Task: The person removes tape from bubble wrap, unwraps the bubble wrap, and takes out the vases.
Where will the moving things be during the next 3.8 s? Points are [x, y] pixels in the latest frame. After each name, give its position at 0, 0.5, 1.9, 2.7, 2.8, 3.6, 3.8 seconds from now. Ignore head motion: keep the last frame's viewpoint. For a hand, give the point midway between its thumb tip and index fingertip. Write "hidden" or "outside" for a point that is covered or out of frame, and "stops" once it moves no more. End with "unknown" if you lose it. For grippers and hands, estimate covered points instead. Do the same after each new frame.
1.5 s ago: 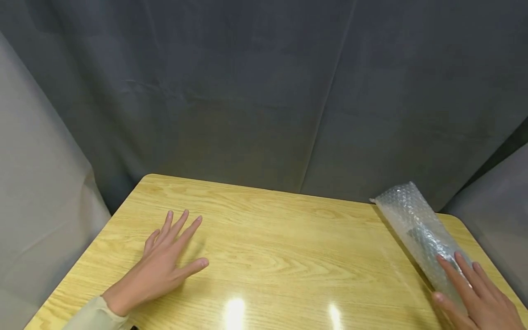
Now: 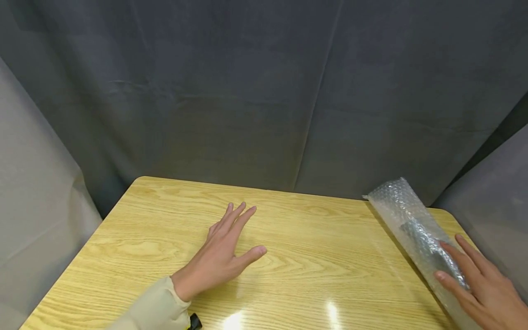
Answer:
left hand: [269, 225] [285, 218] [331, 219] [356, 224] [360, 226] [384, 230] [390, 230]
right hand: [441, 249] [445, 245] [453, 234] [457, 237] [457, 237] [456, 244] [457, 244]

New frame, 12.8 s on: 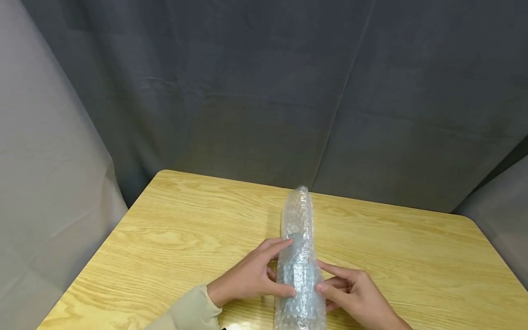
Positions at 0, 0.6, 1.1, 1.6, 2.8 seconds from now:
right hand: [324, 269] [319, 270] [322, 270] [322, 269] [320, 252]

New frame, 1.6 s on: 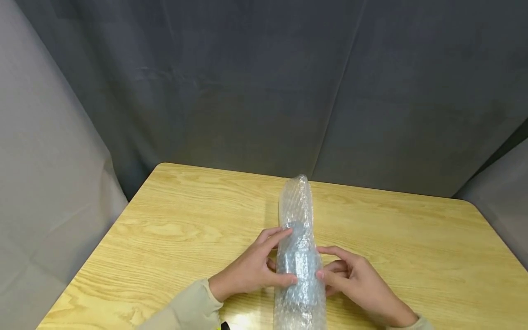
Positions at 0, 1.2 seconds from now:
right hand: [323, 256] [321, 240]

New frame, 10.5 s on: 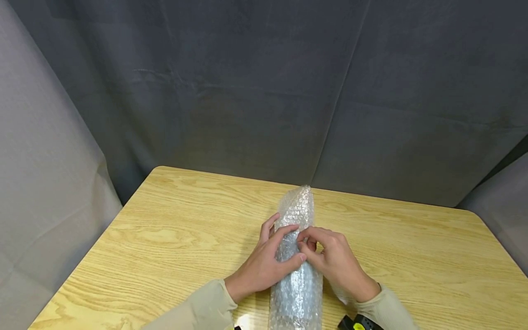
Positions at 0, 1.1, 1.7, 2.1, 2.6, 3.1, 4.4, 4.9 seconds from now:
right hand: [307, 241] [307, 240] [310, 236] [315, 234] [318, 232] [321, 230] [334, 244] [331, 261]

